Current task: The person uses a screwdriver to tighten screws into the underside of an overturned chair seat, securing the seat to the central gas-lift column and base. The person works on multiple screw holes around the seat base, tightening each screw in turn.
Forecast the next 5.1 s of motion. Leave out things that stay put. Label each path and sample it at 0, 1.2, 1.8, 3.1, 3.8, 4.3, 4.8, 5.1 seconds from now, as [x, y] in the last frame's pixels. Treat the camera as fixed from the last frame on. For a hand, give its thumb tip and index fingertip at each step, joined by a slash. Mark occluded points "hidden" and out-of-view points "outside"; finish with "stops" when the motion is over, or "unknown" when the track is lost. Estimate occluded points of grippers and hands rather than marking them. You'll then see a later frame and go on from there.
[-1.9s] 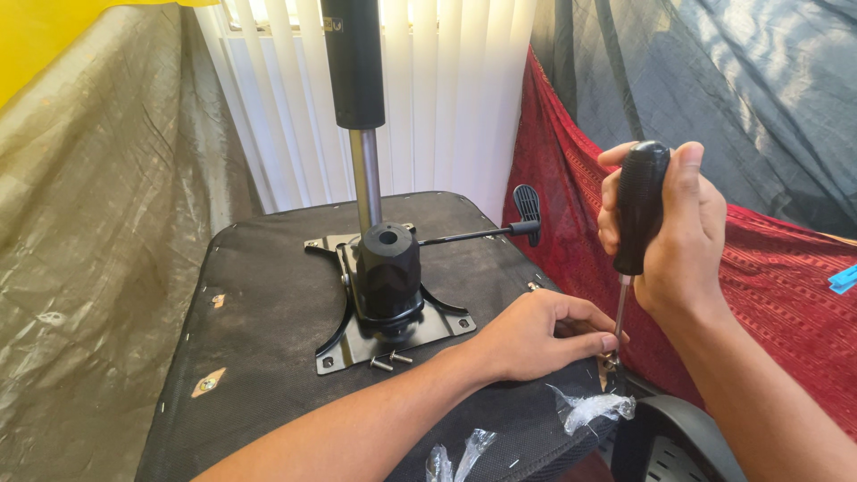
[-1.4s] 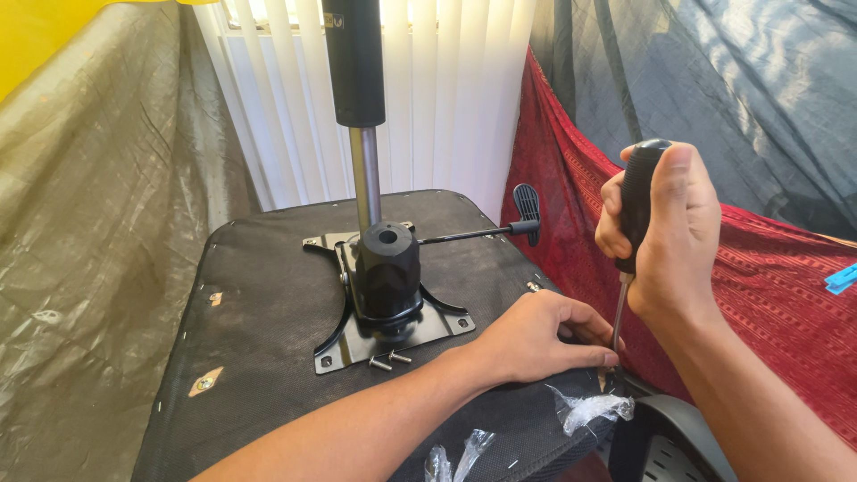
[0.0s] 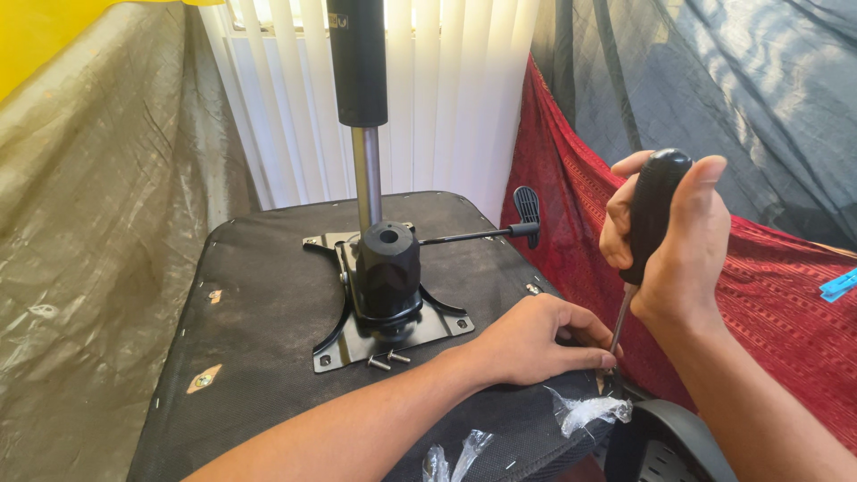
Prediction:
black-handled screwdriver: [644, 244] [661, 241] [660, 240] [646, 240] [657, 240] [656, 240] [657, 241] [663, 241]
right hand: [727, 156]/[625, 175] [744, 145]/[675, 159] [736, 141]/[665, 164] [724, 141]/[637, 173] [749, 143]/[637, 169] [746, 146]/[632, 171] [745, 154]/[641, 174] [729, 155]/[668, 173]

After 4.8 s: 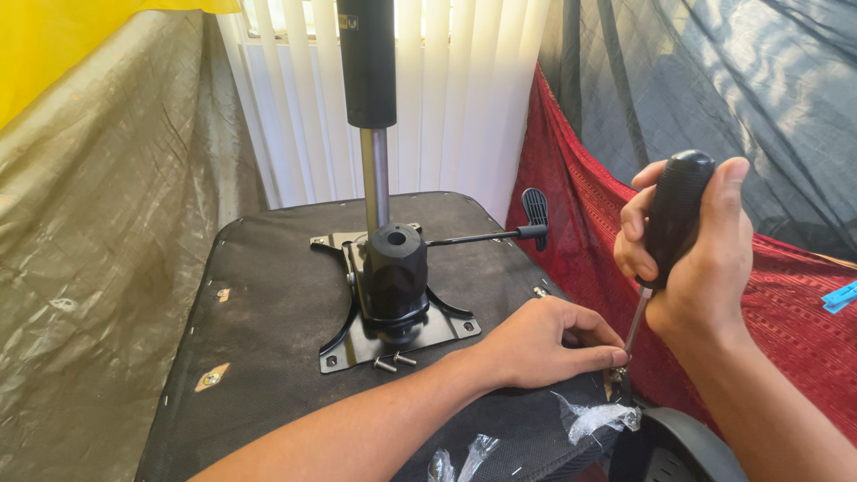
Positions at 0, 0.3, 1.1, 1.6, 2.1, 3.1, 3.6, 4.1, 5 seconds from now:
left hand: [617, 360]/[621, 355] [618, 361]/[622, 355] [617, 363]/[625, 353] [616, 361]/[625, 352] [619, 351]/[630, 347] [614, 359]/[621, 351] [602, 346]/[623, 348] [615, 345]/[620, 342] [599, 330]/[612, 329]
right hand: [752, 164]/[647, 181] [736, 165]/[674, 181] [710, 165]/[681, 177] [768, 160]/[679, 173] [736, 154]/[660, 176] [742, 151]/[645, 177] [728, 158]/[644, 173] [732, 159]/[633, 178] [744, 152]/[639, 172]

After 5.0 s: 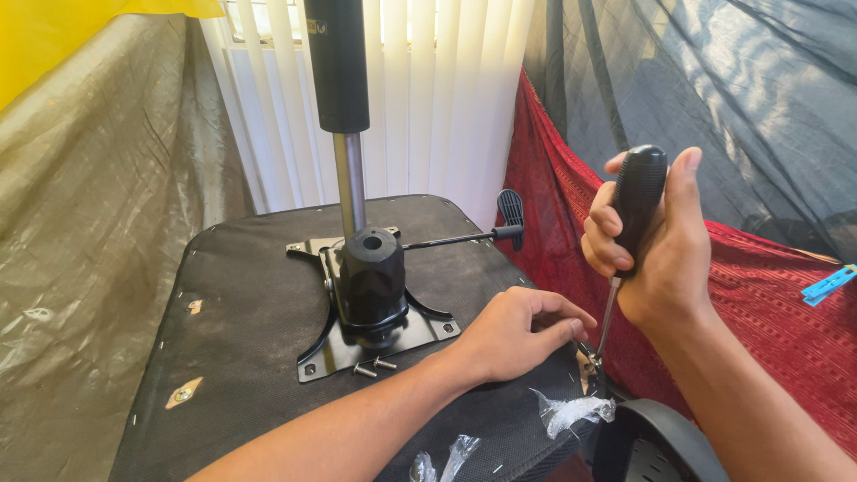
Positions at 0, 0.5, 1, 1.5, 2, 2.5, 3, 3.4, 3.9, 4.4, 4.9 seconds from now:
black-handled screwdriver: [628, 241] [623, 244] [627, 242] [622, 242] [620, 241] [616, 239] [615, 237] [607, 237] [604, 238] [609, 238] [610, 234]
left hand: [578, 328]/[592, 326] [570, 323]/[581, 323] [570, 326]/[582, 325] [571, 330]/[583, 329] [572, 331]/[585, 328] [571, 327]/[583, 325] [574, 330]/[587, 328] [572, 356]/[591, 349] stops
right hand: [710, 151]/[612, 172] [698, 156]/[612, 171] [703, 155]/[620, 168] [668, 167]/[614, 169] [649, 171]/[629, 175] [642, 172]/[615, 177] [649, 162]/[612, 180] [642, 172]/[603, 178] [628, 173]/[600, 181] stops

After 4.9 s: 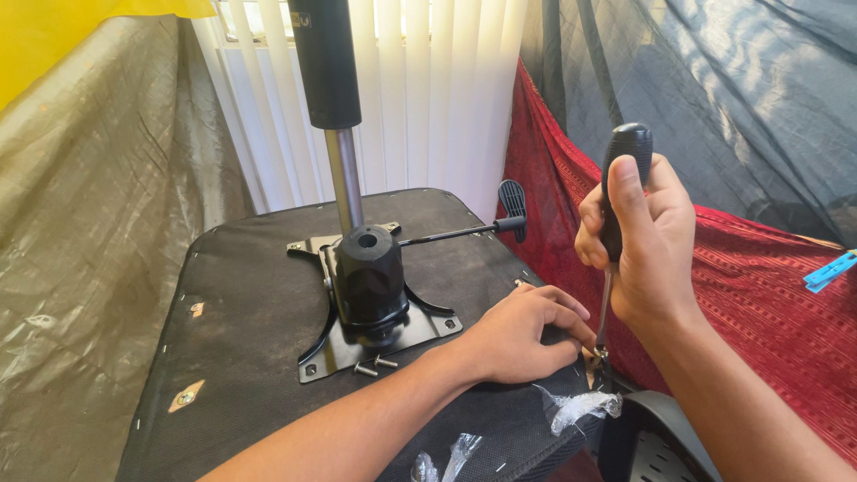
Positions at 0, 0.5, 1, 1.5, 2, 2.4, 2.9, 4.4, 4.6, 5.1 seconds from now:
right hand: [632, 159]/[610, 175] [639, 161]/[615, 181] [639, 163]/[609, 182] [660, 163]/[612, 187] [668, 159]/[591, 179] [637, 167]/[607, 180] [632, 168]/[601, 183] [667, 164]/[598, 177] [685, 158]/[586, 176] [655, 161]/[609, 186]

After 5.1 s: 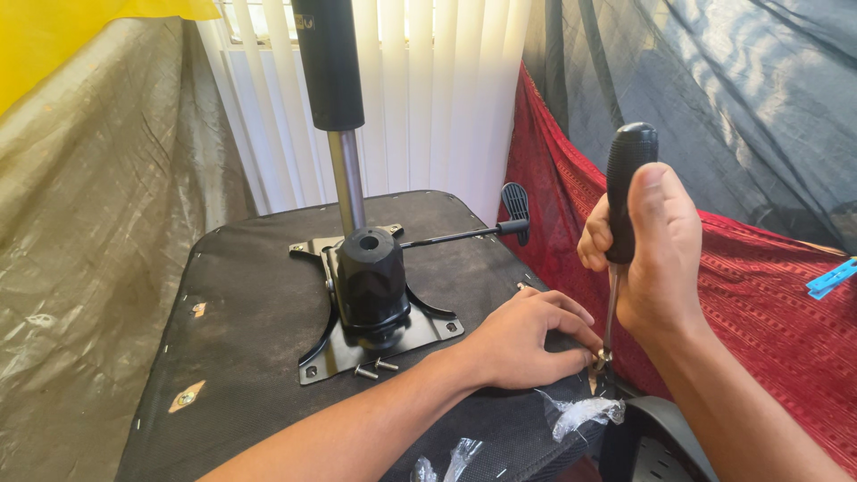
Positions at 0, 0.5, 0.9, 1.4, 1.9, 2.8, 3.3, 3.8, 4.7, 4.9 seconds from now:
left hand: [583, 365]/[598, 352] [590, 369]/[598, 355] [590, 369]/[599, 357] [599, 375]/[608, 357] [604, 373]/[600, 361] [602, 373]/[633, 338] [604, 361]/[618, 327] [632, 377]/[581, 359] [624, 371]/[614, 352] [640, 377]/[590, 353]
right hand: [660, 166]/[613, 191] [644, 173]/[606, 193] [667, 166]/[624, 193] [650, 165]/[616, 194] [653, 164]/[624, 191] [632, 169]/[611, 193] [625, 171]/[605, 195] [620, 170]/[597, 188] stops

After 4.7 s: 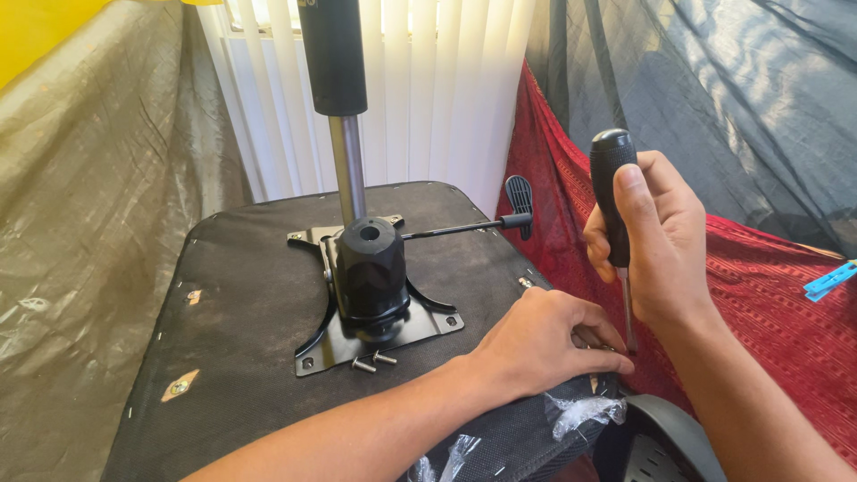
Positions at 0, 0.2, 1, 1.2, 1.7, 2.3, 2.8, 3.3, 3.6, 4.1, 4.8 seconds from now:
black-handled screwdriver: [616, 230] [615, 229] [616, 232] [617, 233] [652, 217] [654, 215] [649, 217] [650, 218] [636, 221] [635, 223] [619, 193]
silver screw: [608, 349] [609, 349] [608, 348] [608, 348] [607, 347] [611, 348] [611, 348] [611, 349] [611, 349] [613, 356] [595, 334]
left hand: [625, 370]/[615, 350] [642, 375]/[591, 351] [624, 364]/[623, 345] [628, 365]/[606, 349] [603, 365]/[609, 341] [606, 364]/[607, 346] [610, 364]/[617, 346] [615, 361]/[611, 348] [614, 361]/[608, 348] [605, 372]/[625, 355] [597, 345]/[602, 321]
right hand: [630, 167]/[608, 184] [626, 166]/[605, 183] [627, 170]/[606, 180] [629, 170]/[607, 183] [697, 155]/[646, 160] [684, 153]/[677, 160] [700, 158]/[632, 161] [670, 153]/[669, 160] [651, 165]/[651, 169] [700, 150]/[591, 190] [646, 122]/[586, 164]

